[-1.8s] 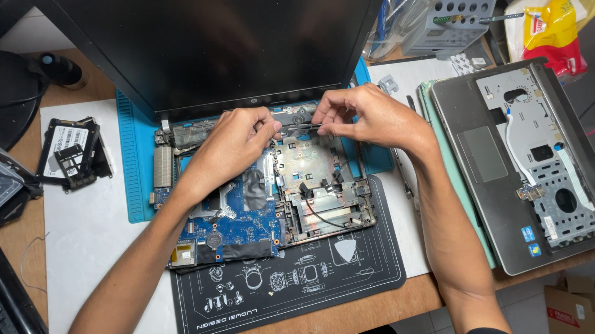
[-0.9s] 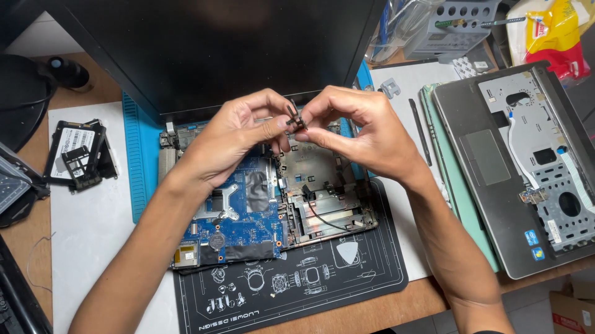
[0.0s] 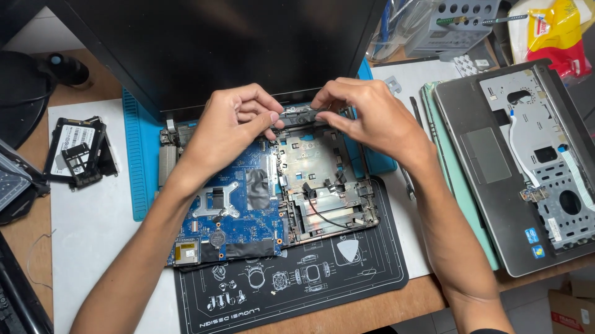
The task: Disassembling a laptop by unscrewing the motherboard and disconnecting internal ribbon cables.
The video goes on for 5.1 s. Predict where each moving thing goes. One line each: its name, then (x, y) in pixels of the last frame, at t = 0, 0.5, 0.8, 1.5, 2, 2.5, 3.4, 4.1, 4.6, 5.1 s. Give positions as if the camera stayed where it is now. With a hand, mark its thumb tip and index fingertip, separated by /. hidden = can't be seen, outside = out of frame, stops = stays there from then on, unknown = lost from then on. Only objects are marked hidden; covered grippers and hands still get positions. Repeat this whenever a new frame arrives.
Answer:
thin black taped cable bundle: (299, 112) (301, 130) (300, 131) (302, 131) (302, 132) (312, 106) (307, 112) (291, 126) (317, 106) (307, 102)
left hand: (277, 114)/(283, 113) (272, 129)/(281, 124) (272, 134)/(279, 130) (268, 135)/(275, 132) (267, 138)/(274, 133) (269, 134)/(277, 128) (288, 121)/(282, 123) (293, 132)/(285, 136) (306, 137)/(305, 135) (286, 114)/(282, 129)
right hand: (319, 118)/(317, 111) (331, 133)/(325, 126) (332, 135)/(327, 125) (335, 134)/(330, 125) (335, 132)/(332, 125) (337, 116)/(335, 107) (340, 83)/(319, 83) (299, 134)/(291, 116) (316, 111)/(328, 89) (324, 101)/(328, 90)

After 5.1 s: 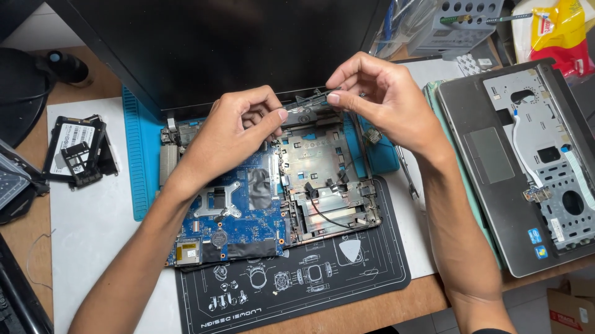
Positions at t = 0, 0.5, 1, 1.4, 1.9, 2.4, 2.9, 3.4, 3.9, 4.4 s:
thin black taped cable bundle: (311, 100) (310, 109) (310, 117) (311, 126) (326, 145) (325, 147) (311, 124) stops
left hand: (289, 113)/(285, 128) (286, 112)/(288, 132) (289, 114)/(283, 135) (290, 124)/(286, 133) (304, 140)/(299, 148) (304, 144)/(301, 151) (290, 120)/(286, 130) (289, 119)/(285, 131) (290, 119)/(286, 139) (285, 114)/(285, 136)
right hand: (327, 99)/(332, 88) (329, 107)/(329, 103) (328, 116)/(332, 114) (330, 126)/(332, 122) (359, 96)/(361, 95) (352, 106)/(355, 109) (332, 131)/(332, 122) (332, 124)/(331, 120) (332, 122)/(331, 122) (330, 133)/(329, 117)

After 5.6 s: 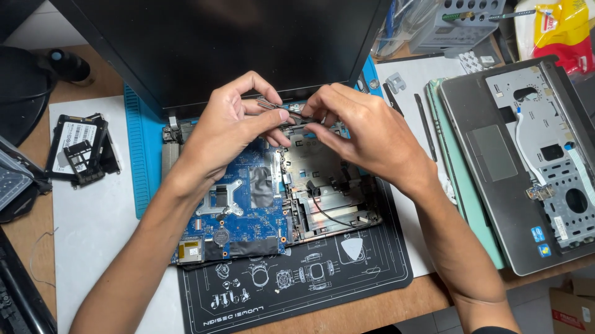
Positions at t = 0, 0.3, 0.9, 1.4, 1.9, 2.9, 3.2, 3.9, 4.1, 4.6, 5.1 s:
thin black taped cable bundle: (297, 118) (303, 115) (312, 127) (311, 129) (312, 130) (313, 129) (308, 128) (304, 130) stops
left hand: (292, 115)/(280, 106) (293, 122)/(288, 118) (285, 147)/(290, 131) (284, 151)/(288, 135) (282, 153)/(286, 142) (285, 153)/(291, 141) (284, 154)/(290, 142) (281, 155)/(284, 145) stops
right hand: (308, 127)/(314, 116) (322, 120)/(323, 110) (340, 131)/(333, 122) (339, 130)/(334, 127) (341, 128)/(336, 125) (339, 135)/(336, 127) (328, 132)/(323, 127) (324, 132)/(320, 127) (326, 136)/(323, 129) (331, 134)/(322, 132) (332, 129)/(320, 129)

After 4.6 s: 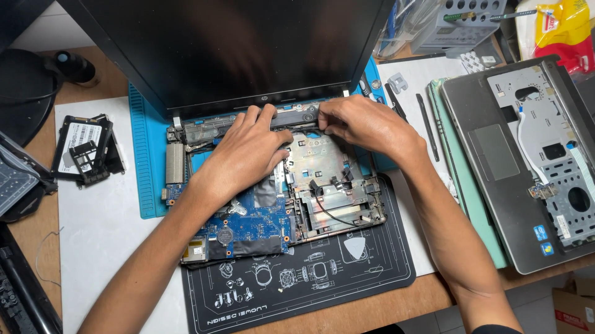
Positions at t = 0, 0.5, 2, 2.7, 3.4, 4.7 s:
thin black taped cable bundle: (306, 128) (306, 129) (305, 129) (306, 124) (310, 141) (303, 122)
left hand: (284, 153)/(285, 143) (284, 153)/(287, 140) (282, 151)/(286, 138) (283, 125)/(287, 125) (279, 135)/(282, 142) (280, 124)/(288, 117)
right hand: (334, 133)/(325, 131) (334, 128)/(322, 128) (330, 130)/(322, 125) (318, 123)/(315, 119) (329, 134)/(325, 134) (322, 125)/(320, 125)

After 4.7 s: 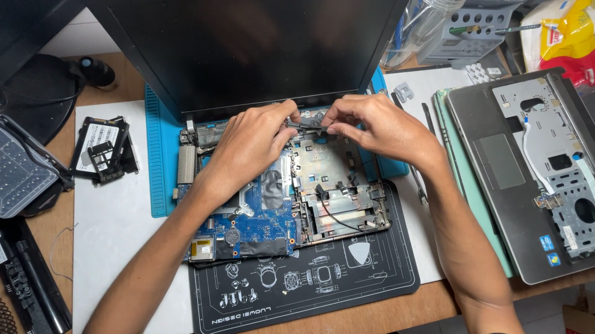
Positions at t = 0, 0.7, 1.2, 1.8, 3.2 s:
left hand: (289, 129)/(297, 122) (288, 124)/(295, 122) (289, 118)/(291, 129) (295, 110)/(301, 128) (307, 124)/(314, 131)
right hand: (329, 131)/(328, 130) (329, 132)/(326, 132) (329, 133)/(325, 130) (327, 114)/(328, 135) (320, 135)/(317, 135)

